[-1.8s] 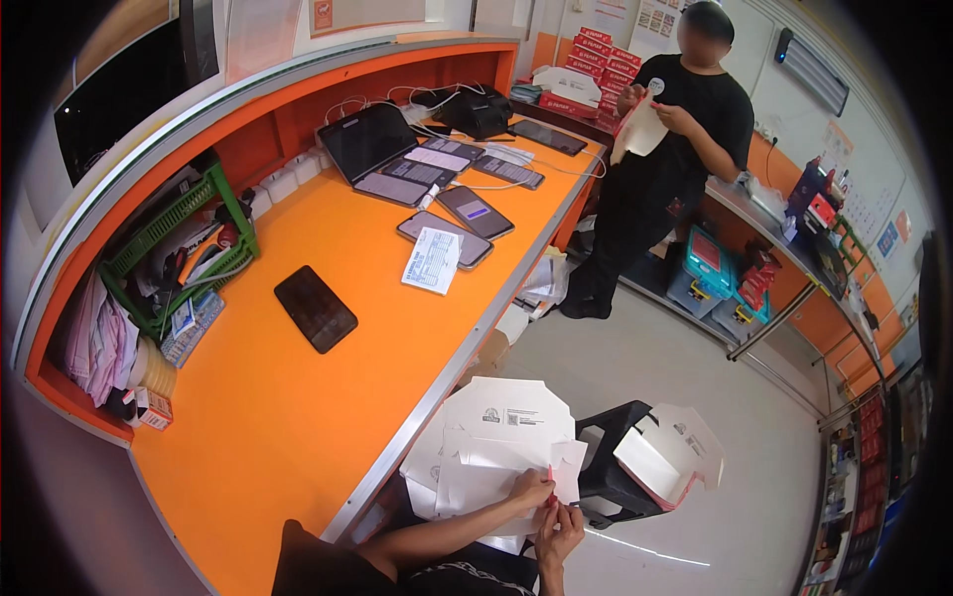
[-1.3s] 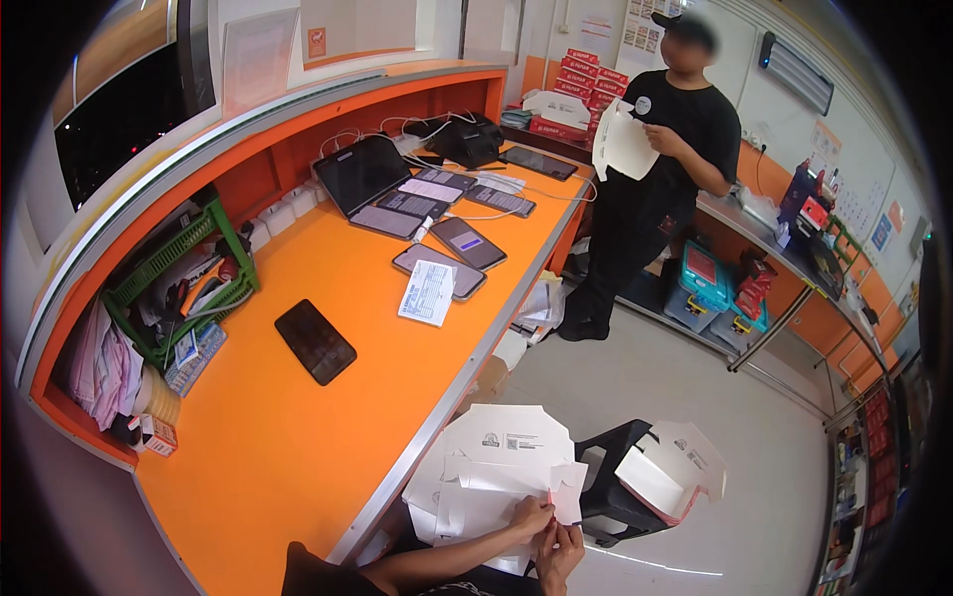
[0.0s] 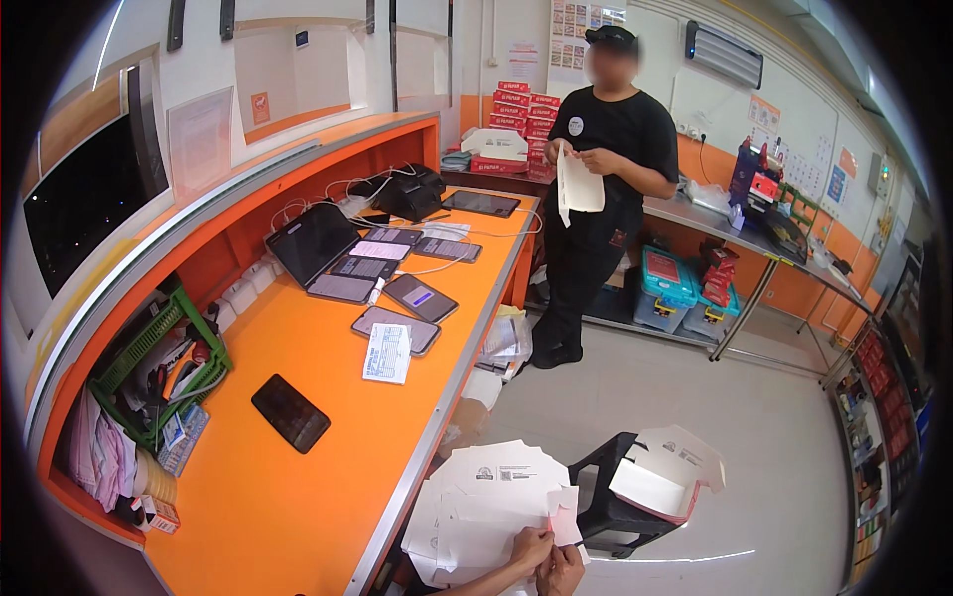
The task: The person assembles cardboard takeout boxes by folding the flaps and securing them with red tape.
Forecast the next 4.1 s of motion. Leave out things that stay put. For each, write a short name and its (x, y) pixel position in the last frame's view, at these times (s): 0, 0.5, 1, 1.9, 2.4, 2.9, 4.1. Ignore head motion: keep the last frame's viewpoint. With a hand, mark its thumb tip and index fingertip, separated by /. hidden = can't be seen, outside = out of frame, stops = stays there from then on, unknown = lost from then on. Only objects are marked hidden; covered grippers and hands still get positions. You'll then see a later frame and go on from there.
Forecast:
right hand: (547, 555)/(551, 547) (545, 557)/(546, 550) (542, 555)/(543, 552) (549, 549)/(550, 545) (545, 550)/(547, 545) (563, 538)/(565, 536) (567, 525)/(572, 527)

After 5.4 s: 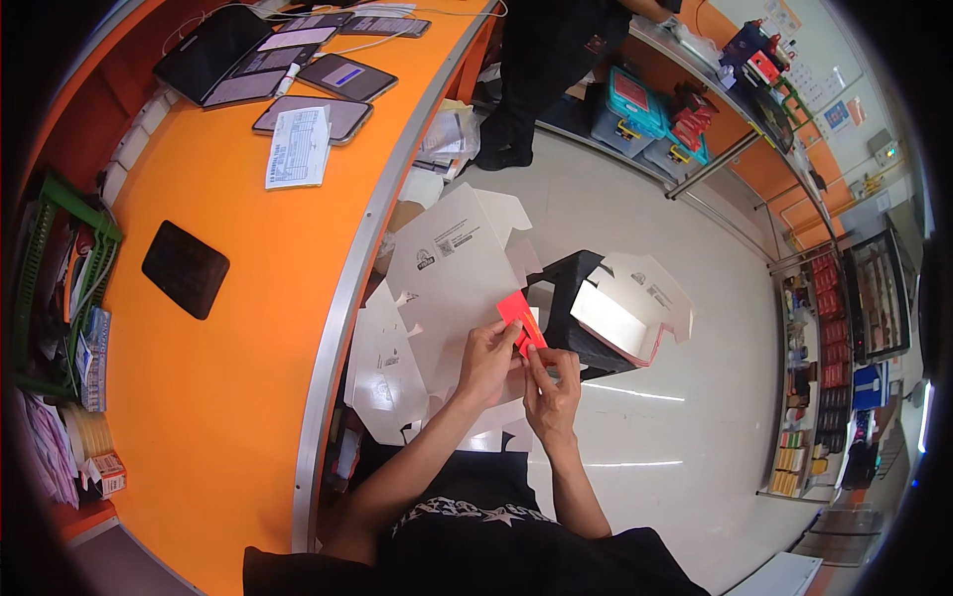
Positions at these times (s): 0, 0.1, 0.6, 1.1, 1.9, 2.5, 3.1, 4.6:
white and red cardboard takeout box: (469, 305) (465, 306) (464, 313) (463, 324) (463, 325) (464, 322) (460, 345) (455, 338)
left hand: (519, 322)/(532, 324) (519, 324)/(530, 326) (527, 335)/(532, 348) (537, 343)/(535, 349) (537, 352)/(534, 363) (540, 348)/(538, 354) (530, 368)/(520, 370) (528, 372)/(519, 356)
right hand: (532, 368)/(531, 348) (531, 369)/(529, 350) (536, 361)/(537, 355) (540, 361)/(549, 369) (532, 388)/(532, 374) (538, 370)/(543, 366) (544, 320)/(545, 314) (509, 354)/(511, 352)

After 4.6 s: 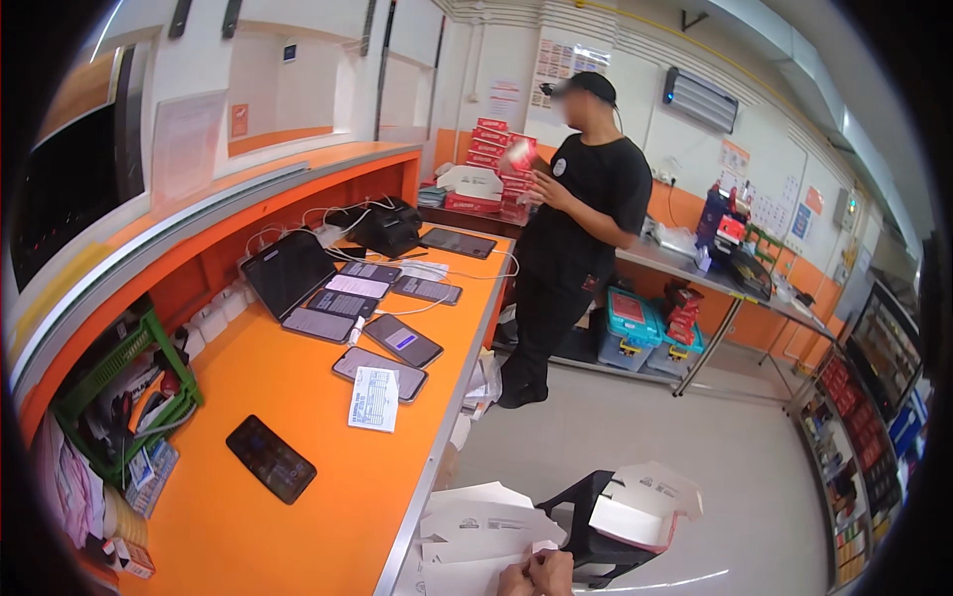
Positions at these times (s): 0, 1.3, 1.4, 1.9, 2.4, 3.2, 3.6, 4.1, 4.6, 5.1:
white and red cardboard takeout box: (484, 548) (526, 529) (545, 523) (642, 509) stops
white and red cardboard takeout box: (427, 583) (427, 583) (427, 583) (427, 583) (461, 539) (462, 529) (474, 533) (463, 544) stops
left hand: (549, 573)/(540, 561) (540, 538)/(545, 534) (544, 538)/(551, 530) (552, 590)/(545, 565) (548, 577)/(541, 565) (502, 527)/(508, 524) (525, 552)/(529, 549) (526, 562)/(529, 564) stops
right hand: (531, 560)/(533, 559) (551, 545)/(563, 530) (592, 526)/(598, 515) (655, 527)/(665, 514) (612, 547)/(631, 536) (536, 577)/(538, 565) (541, 587)/(544, 574) (532, 592)/(537, 589) (524, 592)/(531, 593) (534, 584)/(534, 578)

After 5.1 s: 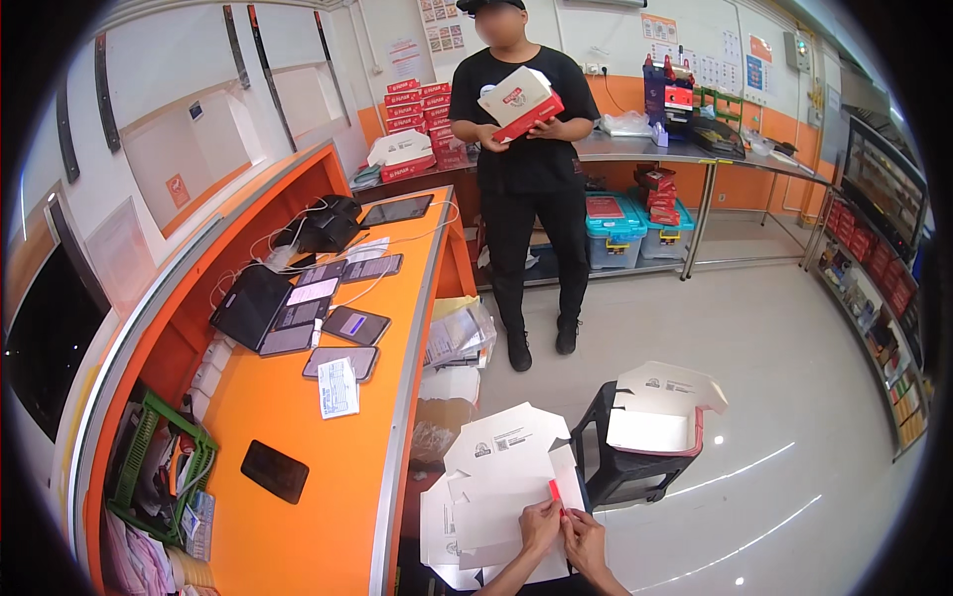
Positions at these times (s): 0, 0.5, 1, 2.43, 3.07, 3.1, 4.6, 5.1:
white and red cardboard takeout box: (506, 489) (503, 492) (504, 496) (496, 498) (495, 510) (496, 511) (568, 454) (650, 410)
left hand: (557, 500)/(559, 500) (558, 508)/(558, 504) (570, 516)/(570, 514) (576, 521)/(568, 525) (576, 519)/(570, 511) (576, 518)/(572, 509) (562, 484)/(571, 473) (616, 532)/(601, 510)
right hand: (565, 521)/(566, 515) (577, 503)/(576, 498) (577, 476)/(580, 467) (563, 499)/(568, 496) (565, 505)/(568, 504) (566, 503)/(570, 503) (632, 447)/(629, 443) (685, 418)/(694, 411)

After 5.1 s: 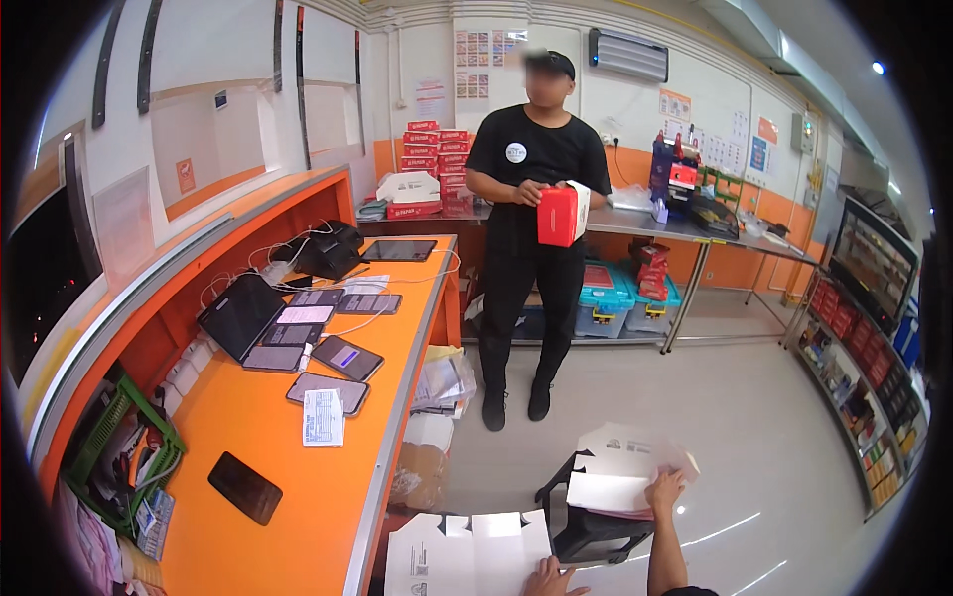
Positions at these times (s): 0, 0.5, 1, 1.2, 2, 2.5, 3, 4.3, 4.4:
left hand: (581, 586)/(566, 566) (562, 573)/(545, 553) (563, 572)/(546, 549) (560, 566)/(551, 546) (544, 554)/(536, 542) (512, 542)/(491, 524) (494, 532)/(473, 513) (497, 520)/(495, 506) (510, 523)/(513, 514)
right hand: (655, 484)/(664, 478) (659, 497)/(680, 477) (640, 507)/(663, 492) (568, 575)/(581, 560) (542, 590)/(557, 570) (544, 594)/(559, 572) (548, 588)/(557, 569) (568, 554)/(591, 519) (574, 548)/(593, 510)

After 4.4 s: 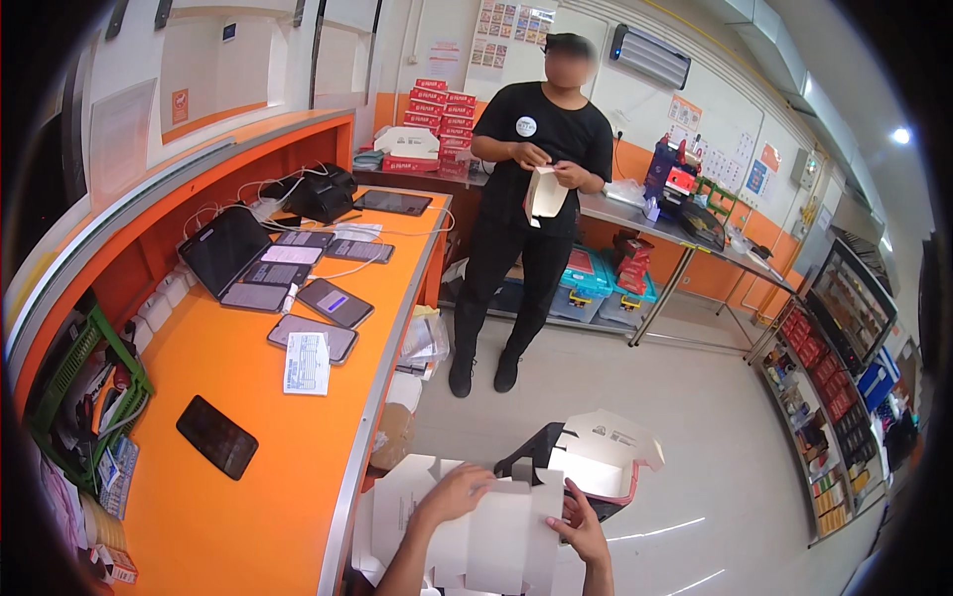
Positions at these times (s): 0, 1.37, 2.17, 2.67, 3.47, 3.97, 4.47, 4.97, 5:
white and red cardboard takeout box: (476, 529) (495, 481) (508, 472) (482, 466) (467, 507) (479, 498) (474, 505) (466, 513) (462, 514)
left hand: (487, 491)/(491, 482) (529, 510)/(532, 509) (539, 512)/(545, 514) (553, 520)/(550, 516) (519, 535)/(519, 535) (526, 535)/(524, 537) (521, 536)/(520, 541) (522, 530)/(525, 535) (521, 529)/(526, 533)
right hand: (548, 523)/(568, 486) (530, 557)/(539, 532) (535, 542)/(546, 521) (542, 537)/(544, 517) (522, 526)/(525, 518) (519, 510)/(526, 508) (518, 515)/(523, 520) (524, 528)/(526, 523) (524, 528)/(526, 522)

